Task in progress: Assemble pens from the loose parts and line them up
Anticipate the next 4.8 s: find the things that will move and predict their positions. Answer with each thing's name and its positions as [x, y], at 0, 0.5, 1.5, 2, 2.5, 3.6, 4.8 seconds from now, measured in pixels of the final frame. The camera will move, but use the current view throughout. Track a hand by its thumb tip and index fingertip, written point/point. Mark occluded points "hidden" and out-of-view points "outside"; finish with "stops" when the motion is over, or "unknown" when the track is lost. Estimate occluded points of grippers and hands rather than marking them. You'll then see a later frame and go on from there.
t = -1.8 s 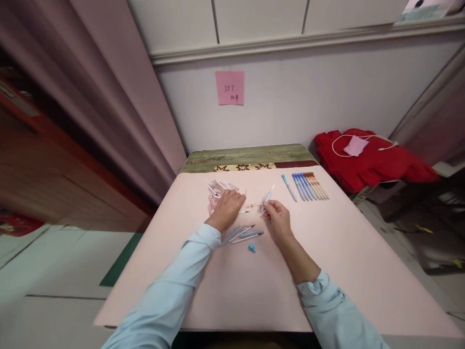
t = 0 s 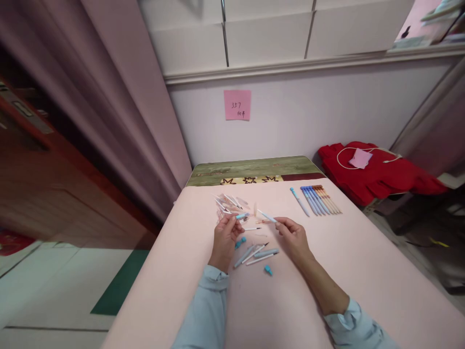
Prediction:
pale blue pen barrel with white refill: [270, 219] [266, 223] [263, 230] [264, 230] [264, 230] [260, 230] [266, 233]
turquoise pen top section: [242, 216] [240, 217] [234, 221] [233, 222] [233, 223] [234, 221] [239, 224]
left hand: [236, 216]/[236, 217] [237, 218]/[238, 220] [244, 222]/[245, 224] [244, 222]/[244, 225] [244, 222]/[245, 226] [247, 224]/[246, 223] [252, 227]/[250, 226]
right hand: [276, 224]/[273, 222] [273, 227]/[269, 226] [268, 233]/[264, 230] [268, 233]/[264, 229] [268, 233]/[264, 230] [266, 233]/[266, 230] [265, 236]/[266, 234]

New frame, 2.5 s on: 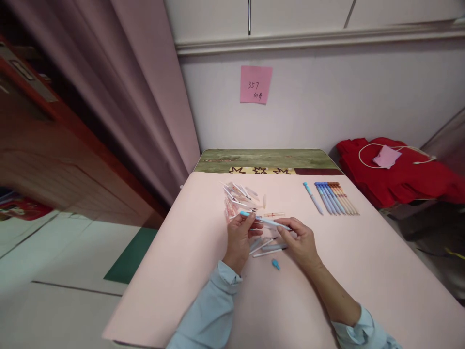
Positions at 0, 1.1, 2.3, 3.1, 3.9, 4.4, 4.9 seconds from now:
pale blue pen barrel with white refill: [275, 224] [271, 224] [277, 227] [273, 228] [292, 219] [275, 224] [283, 219]
turquoise pen top section: [246, 214] [247, 213] [253, 215] [254, 214] [291, 198] [261, 217] [264, 220]
left hand: [255, 214]/[255, 218] [258, 216]/[256, 214] [264, 219]/[261, 218] [266, 220]/[263, 225] [279, 254]/[282, 252] [257, 217]/[255, 214] [260, 220]/[256, 218]
right hand: [279, 227]/[275, 224] [278, 227]/[277, 224] [276, 230]/[276, 228] [273, 233]/[272, 228] [294, 216]/[284, 213] [281, 227]/[273, 219] [291, 220]/[292, 217]

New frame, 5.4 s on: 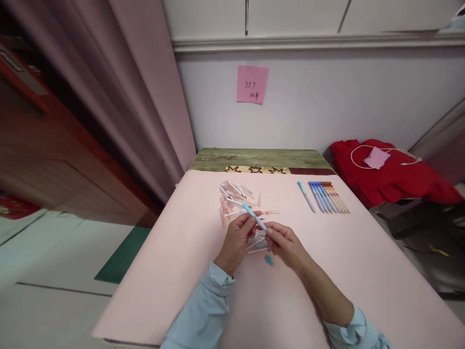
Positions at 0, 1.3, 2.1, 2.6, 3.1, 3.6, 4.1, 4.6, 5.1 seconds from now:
pale blue pen barrel with white refill: [262, 226] [268, 227] [277, 218] [274, 221] [270, 222] [269, 227] [270, 224] hidden hidden
turquoise pen top section: [249, 211] [243, 212] [230, 212] [246, 218] [253, 217] [253, 219] [251, 219] [255, 222] [232, 211]
left hand: [257, 217]/[261, 214] [255, 215]/[257, 222] [239, 211]/[240, 213] [257, 220]/[255, 219] [265, 224]/[261, 221] [267, 224]/[262, 222] [260, 221]/[256, 221] [266, 226]/[261, 224] [235, 210]/[234, 211]
right hand: [268, 229]/[259, 230] [265, 230]/[270, 226] [282, 221]/[284, 223] [282, 224]/[282, 224] [278, 218]/[272, 221] [267, 227]/[265, 225] [271, 226]/[271, 225] [268, 228]/[273, 229] [272, 224]/[268, 224]

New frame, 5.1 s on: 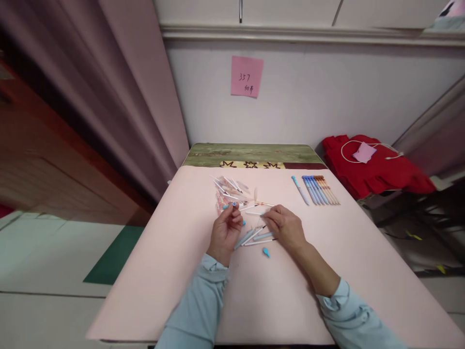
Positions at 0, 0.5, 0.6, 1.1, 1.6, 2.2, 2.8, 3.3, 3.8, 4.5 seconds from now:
turquoise pen top section: [228, 207] [224, 207] [224, 208] [229, 209] [245, 212] [248, 216] [244, 215] [219, 205] [227, 208] [232, 211]
left hand: [232, 206]/[231, 206] [230, 205]/[228, 205] [231, 205]/[229, 206] [237, 208]/[235, 209] [253, 213]/[250, 212] [260, 217]/[256, 218] [249, 213]/[249, 213] [222, 205]/[223, 204] [231, 206]/[232, 207] [240, 209]/[242, 209]
right hand: [268, 218]/[264, 219] [259, 218]/[260, 219] [261, 216]/[259, 216] [262, 219]/[259, 217] [264, 216]/[264, 211] [262, 219]/[265, 221] [275, 208]/[272, 218] [273, 216]/[274, 212] [273, 215]/[271, 211] [269, 217]/[266, 213]

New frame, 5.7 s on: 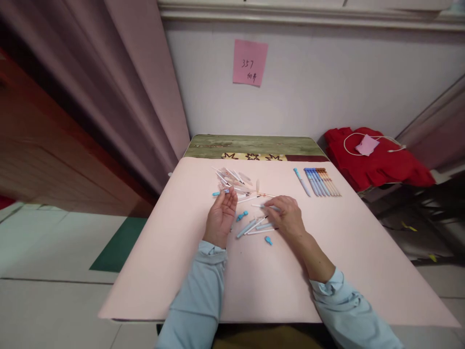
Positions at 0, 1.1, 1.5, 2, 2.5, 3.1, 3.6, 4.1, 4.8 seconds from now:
turquoise pen top section: [218, 194] [238, 199] [239, 200] [223, 197] [227, 197] [237, 200] stops
left hand: [224, 192]/[227, 190] [244, 197]/[245, 199] [246, 199]/[247, 201] [229, 194]/[230, 195] [233, 196]/[234, 196] [246, 199]/[247, 199] [248, 200]/[248, 200] [244, 198]/[244, 200] [244, 198]/[243, 200]
right hand: [266, 207]/[265, 207] [250, 202]/[253, 204] [248, 203]/[252, 205] [272, 201]/[274, 200] [274, 204]/[272, 202] [269, 207]/[267, 205] [273, 207]/[273, 201] [267, 210]/[268, 205] [265, 210]/[265, 208]

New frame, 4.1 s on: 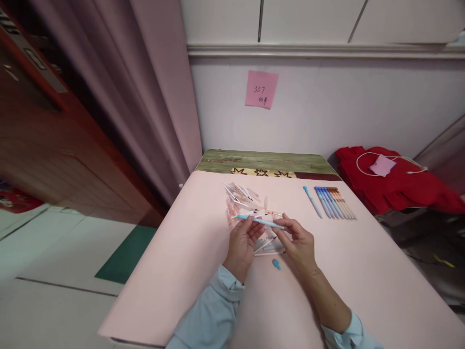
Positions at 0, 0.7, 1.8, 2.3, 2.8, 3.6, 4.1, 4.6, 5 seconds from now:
left hand: [253, 215]/[253, 216] [253, 215]/[252, 217] [254, 215]/[254, 216] [250, 213]/[250, 216] [251, 213]/[251, 216] [253, 213]/[258, 217] [261, 218]/[263, 219] [260, 218]/[262, 220] [260, 218]/[261, 222]
right hand: [276, 229]/[277, 224] [274, 229]/[274, 227] [272, 231]/[271, 239] [268, 232]/[270, 231] [266, 234]/[269, 228] [270, 231]/[272, 230] [274, 230]/[270, 235] [269, 230]/[269, 230] [269, 231]/[267, 231]

